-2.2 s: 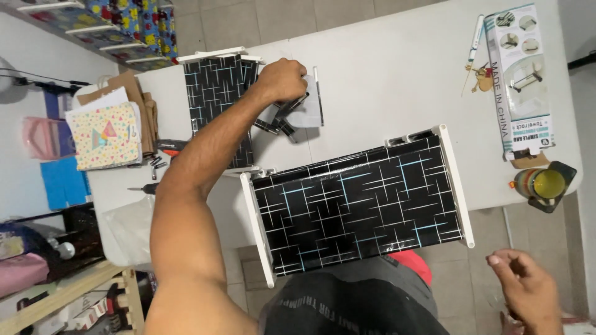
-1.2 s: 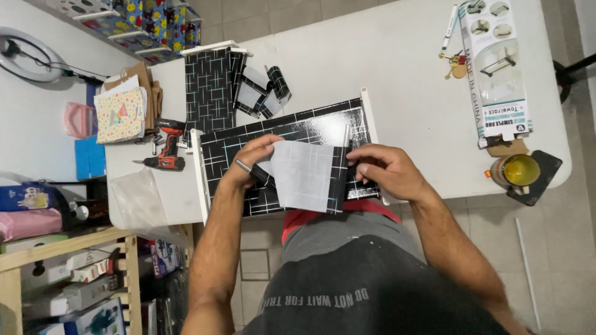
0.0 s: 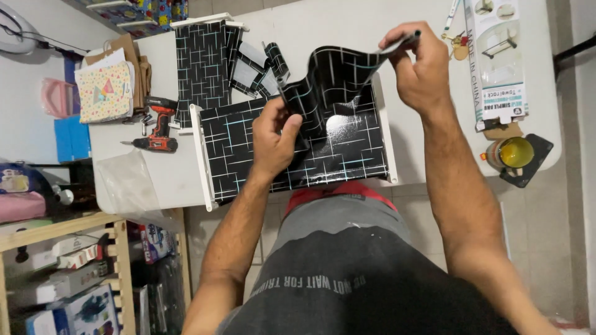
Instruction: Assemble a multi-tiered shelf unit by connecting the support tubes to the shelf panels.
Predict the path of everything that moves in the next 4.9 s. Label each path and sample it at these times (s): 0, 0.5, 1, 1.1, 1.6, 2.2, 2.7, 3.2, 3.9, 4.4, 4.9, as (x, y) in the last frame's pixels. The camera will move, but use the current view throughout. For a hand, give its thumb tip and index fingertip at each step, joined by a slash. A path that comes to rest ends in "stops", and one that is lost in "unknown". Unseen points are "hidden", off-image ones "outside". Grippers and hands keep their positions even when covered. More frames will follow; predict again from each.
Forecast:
black fabric side panel with tubes: (337, 84) (330, 70) (320, 67) (321, 66) (321, 61) (323, 80) (324, 68) (325, 77) (322, 84) (340, 99) (398, 111)
left hand: (297, 118)/(296, 112) (285, 94)/(276, 80) (280, 92)/(269, 77) (284, 90)/(272, 74) (287, 92)/(273, 73) (288, 94)/(277, 75) (284, 95)/(275, 75) (285, 97)/(274, 78) (287, 97)/(281, 79) (311, 120)/(315, 105) (405, 174)/(407, 164)
right hand: (395, 55)/(385, 47) (386, 29)/(384, 14) (382, 13)/(387, 27) (384, 13)/(386, 31) (376, 14)/(378, 26) outside/(357, 22) (372, 15)/(370, 30) (366, 15)/(371, 34) (371, 18)/(375, 47) (445, 54)/(403, 37) (397, 172)/(410, 156)

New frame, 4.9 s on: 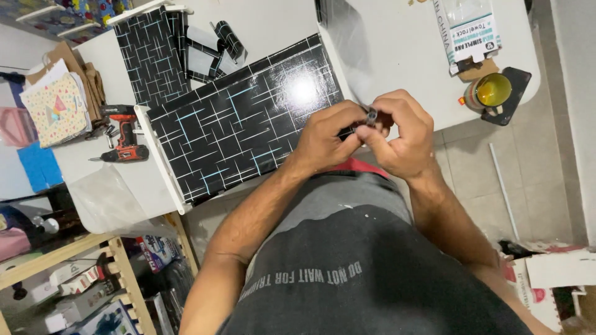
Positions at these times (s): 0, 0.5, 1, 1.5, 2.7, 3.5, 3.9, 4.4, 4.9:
black patterned shelf unit with white ends: (244, 119) (243, 111) (255, 82) (260, 80) (257, 75) (249, 79) (258, 85) stops
black fabric side panel with tubes: (352, 61) (362, 70) (381, 20) (381, 26) (377, 26) (367, 26) (362, 25) (360, 25) (360, 30)
left hand: (371, 132)/(372, 120) (362, 136)/(370, 127) (375, 86)/(380, 89) (383, 96)/(386, 84) (375, 92)/(381, 85) (366, 83)/(367, 85) (353, 101)/(363, 94) (356, 104)/(363, 97) (355, 107)/(362, 99)
right hand: (361, 130)/(374, 110) (389, 117)/(408, 89) (404, 52)/(420, 3) (395, 64)/(410, 54) (399, 73)/(411, 74) (393, 67)/(407, 45) (385, 76)/(414, 69) (390, 75)/(408, 75) (388, 79)/(400, 73)

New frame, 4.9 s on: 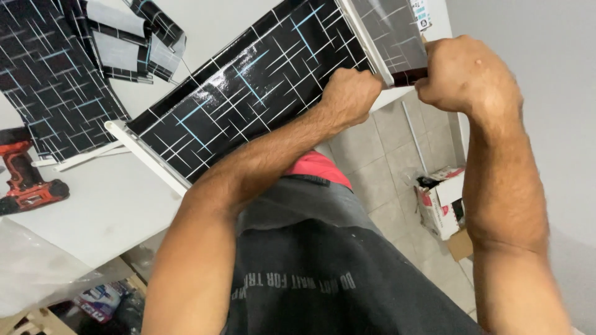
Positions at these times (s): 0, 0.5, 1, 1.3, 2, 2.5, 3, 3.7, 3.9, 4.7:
black patterned shelf unit with white ends: (250, 91) (278, 91) (311, 42) (262, 19) (309, 40) (285, 35) (281, 31) (282, 25) (300, 31) (319, 34)
black fabric side panel with tubes: (393, 35) (422, 51) (453, 86) (394, 66) (394, 66) (422, 50) (418, 42) (437, 44) stops
left hand: (359, 104)/(366, 96) (371, 126)/(376, 126) (358, 124)/(379, 126) (284, 112)/(298, 107) (309, 137)/(304, 131) (322, 121)/(317, 131) (316, 116)/(314, 128) (340, 143)/(321, 127) (356, 167)/(346, 142) (204, 100)/(210, 118)
right hand: (432, 87)/(434, 78) (447, 121)/(458, 129) (418, 140)/(437, 161) (385, 150)/(389, 128) (393, 143)/(384, 109) (311, 167)/(316, 148) (299, 152)/(329, 144) (356, 189)/(345, 156) (483, 68)/(473, 80) (409, 104)/(407, 104)

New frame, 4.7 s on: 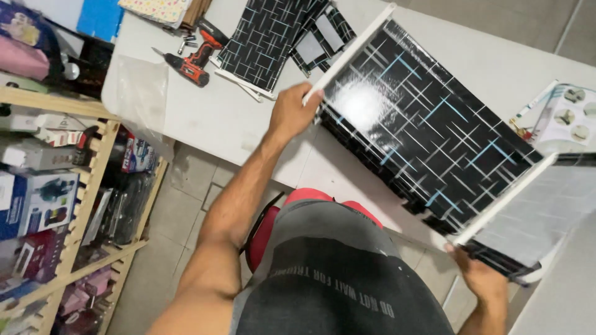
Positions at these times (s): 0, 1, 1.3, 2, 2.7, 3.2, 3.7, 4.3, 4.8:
black patterned shelf unit with white ends: (428, 126) (437, 125) (437, 125) (437, 125) (437, 125) (437, 125) (437, 125) (438, 135) (423, 137)
black fabric side panel with tubes: (317, 47) (309, 36) (322, 43) (305, 49) (294, 105) (298, 147) (332, 156) (339, 147) (333, 143)
left hand: (322, 91)/(314, 104) (321, 58)/(324, 60) (327, 41)/(320, 46) (310, 44)/(310, 53) (298, 111)/(283, 51) (276, 115)/(293, 109) (306, 87)/(292, 91) (325, 85)/(311, 85) (311, 81)/(324, 91)
right hand: (451, 241)/(451, 243) (369, 263)/(377, 264) unknown

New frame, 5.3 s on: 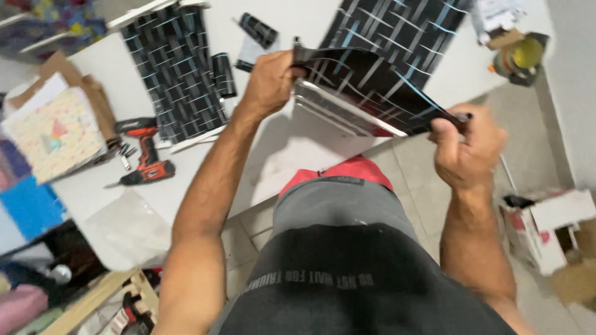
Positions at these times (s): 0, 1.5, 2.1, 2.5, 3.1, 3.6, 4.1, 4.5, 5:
black patterned shelf unit with white ends: (391, 37) (376, 51) (374, 55) (375, 59) (379, 52) (377, 53) (386, 36) (386, 36) (388, 27)
black fabric side panel with tubes: (372, 88) (359, 83) (360, 90) (361, 94) (364, 89) (365, 91) (370, 95) (359, 85) (361, 85)
left hand: (294, 60)/(308, 63) (394, 132)/(397, 137) (395, 128)/(402, 134) (394, 126)/(403, 132) (389, 126)/(399, 132) (395, 119)/(401, 125) (325, 118)/(336, 117) unknown
right hand: (440, 116)/(445, 122) (417, 119)/(428, 115) (436, 118)/(436, 127) (427, 124)/(429, 135) (458, 126)/(432, 127) (460, 138)/(441, 130) (467, 125)/(464, 123) (380, 112)/(413, 77) (381, 119)/(403, 84)

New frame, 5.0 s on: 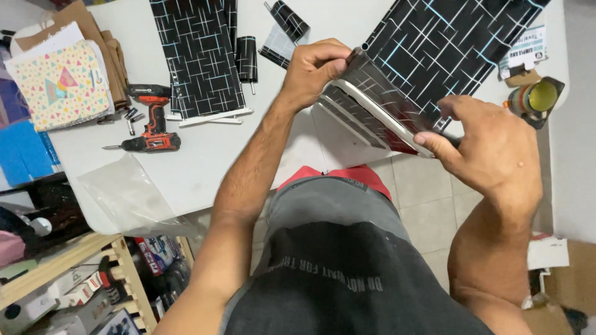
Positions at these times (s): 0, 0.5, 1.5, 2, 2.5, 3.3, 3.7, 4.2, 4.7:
black patterned shelf unit with white ends: (447, 51) (448, 54) (448, 54) (426, 70) (419, 81) (433, 64) (409, 72) (483, 49) (471, 26)
black fabric side panel with tubes: (396, 100) (402, 104) (393, 117) (388, 108) (386, 110) (377, 111) (377, 111) (377, 111) hidden
left hand: (347, 67)/(357, 61) (398, 26)/(413, 30) (368, 41)/(403, 28) (403, 163)/(415, 153) (415, 148)/(424, 142) (393, 157)/(392, 156) (332, 173)/(324, 143) (383, 111)/(364, 78) (426, 54)/(422, 33)
right hand: (415, 137)/(443, 109) (416, 138)/(440, 114) (404, 152)/(442, 137) (425, 136)/(443, 110) (416, 152)/(461, 158) (493, 161)/(473, 126) (577, 119)/(561, 122) (576, 98)/(583, 102) (550, 124)/(551, 130)

